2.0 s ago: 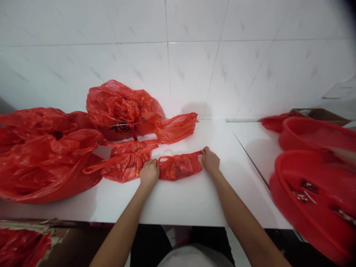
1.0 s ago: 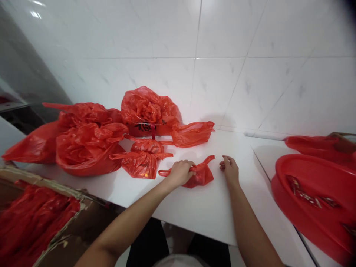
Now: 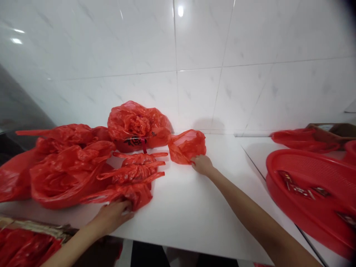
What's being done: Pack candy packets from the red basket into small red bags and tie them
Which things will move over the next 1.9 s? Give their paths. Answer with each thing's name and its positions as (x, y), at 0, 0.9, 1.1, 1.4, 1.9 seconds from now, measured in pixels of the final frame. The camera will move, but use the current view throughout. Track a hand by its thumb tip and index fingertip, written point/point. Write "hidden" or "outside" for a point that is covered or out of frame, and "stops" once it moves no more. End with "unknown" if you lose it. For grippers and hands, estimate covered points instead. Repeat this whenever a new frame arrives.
small red plastic bag: (132, 195) (141, 181) stops
small red plastic bag: (187, 146) (215, 158) (272, 142) (240, 190) (205, 193)
small red plastic bag: hidden (199, 155) (207, 149) (221, 146) (221, 146)
left hand: (131, 212)/(131, 213) (200, 174)/(197, 156) (199, 148)/(186, 138) (206, 153)/(200, 147) (175, 170)/(173, 170)
right hand: (194, 163)/(193, 163) (227, 149)/(222, 147) (266, 151)/(260, 156) (243, 174)/(240, 171) (251, 184)/(247, 182)

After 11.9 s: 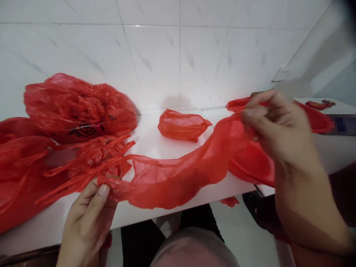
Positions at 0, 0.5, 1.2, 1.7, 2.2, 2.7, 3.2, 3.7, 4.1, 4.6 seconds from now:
small red plastic bag: (175, 182) (175, 178) (165, 173) (170, 167) (170, 173) (170, 171) (171, 168) (170, 168) (170, 172) (178, 171)
left hand: (112, 183)/(116, 179) (94, 153)/(111, 145) (157, 129)/(160, 139) (161, 155)/(166, 157) (148, 161)/(154, 168) (158, 154)/(162, 158) (155, 162)/(159, 157) (153, 163)/(157, 163) (139, 173)/(144, 179) (174, 167)/(174, 162)
right hand: (232, 123)/(234, 120) (206, 106)/(211, 97) (161, 135)/(161, 132) (167, 133)/(159, 136) (185, 141)/(187, 151) (172, 152)/(175, 155) (175, 151)/(179, 152) (182, 148)/(184, 151) (185, 145)/(187, 151) (187, 146)/(188, 149)

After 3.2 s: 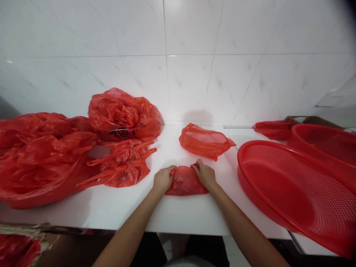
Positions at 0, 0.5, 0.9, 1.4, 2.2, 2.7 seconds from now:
small red plastic bag: (186, 182) (185, 182) (185, 186) (194, 188) (117, 192) (117, 192)
left hand: (171, 172)/(176, 168) (170, 172)/(173, 173) (158, 180)/(160, 187) (191, 182)/(191, 177) (153, 192)/(157, 185) (174, 197)/(177, 192)
right hand: (193, 165)/(196, 167) (201, 163)/(201, 167) (204, 162)/(206, 168) (207, 163)/(208, 167) (201, 162)/(203, 163) (202, 151)/(204, 142)

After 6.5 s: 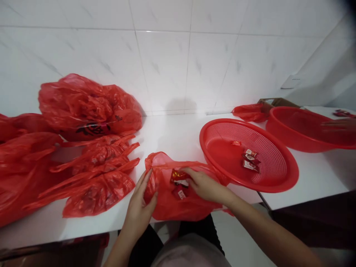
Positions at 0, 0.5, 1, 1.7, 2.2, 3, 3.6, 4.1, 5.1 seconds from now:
small red plastic bag: (178, 191) (181, 188) (181, 189) (177, 191) (177, 192) (178, 191) (167, 198) (168, 212) (151, 181)
red and white candy packet: (251, 159) (251, 159) (254, 154) (162, 200) (162, 200) (162, 200) (162, 200) hidden hidden
left hand: (155, 190)/(151, 170) (160, 185)/(144, 161) (156, 175)/(146, 158) (146, 177)/(142, 161) (149, 180)/(145, 165) (143, 187)/(143, 182) (127, 188)/(128, 183) (48, 183)/(75, 173) (145, 140)/(146, 153)
right hand: (188, 180)/(177, 175) (246, 153)/(241, 141) (250, 154)/(249, 155) (186, 162)/(182, 158) (238, 152)/(235, 147) (233, 146)/(233, 144) (213, 203)/(209, 200) (245, 171)/(240, 170) (164, 138)/(161, 138)

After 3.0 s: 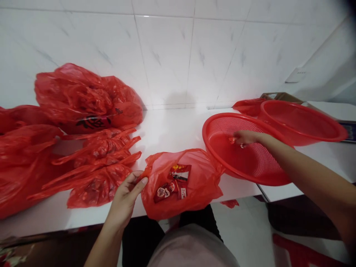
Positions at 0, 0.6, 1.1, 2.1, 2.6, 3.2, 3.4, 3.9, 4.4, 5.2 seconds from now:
small red plastic bag: (181, 182) (170, 189) (177, 201) (156, 172) (157, 177) (168, 171) (166, 172) (160, 170) (167, 170) (167, 169)
left hand: (147, 178)/(146, 174) (130, 179)/(131, 175) (52, 170)/(79, 162) (149, 131)/(150, 145) (153, 133)/(153, 146) (156, 152)/(162, 150) (155, 155)/(164, 148) (141, 169)/(145, 165) (156, 159)/(159, 154) (155, 158)/(159, 155)
right hand: (236, 140)/(236, 138) (215, 194)/(211, 192) (256, 160)/(250, 160) (169, 129)/(166, 129) (159, 142)/(150, 149) (161, 146)/(151, 144) (167, 146)/(167, 156) (174, 142)/(172, 148) (175, 146)/(175, 149) (176, 148)/(176, 151)

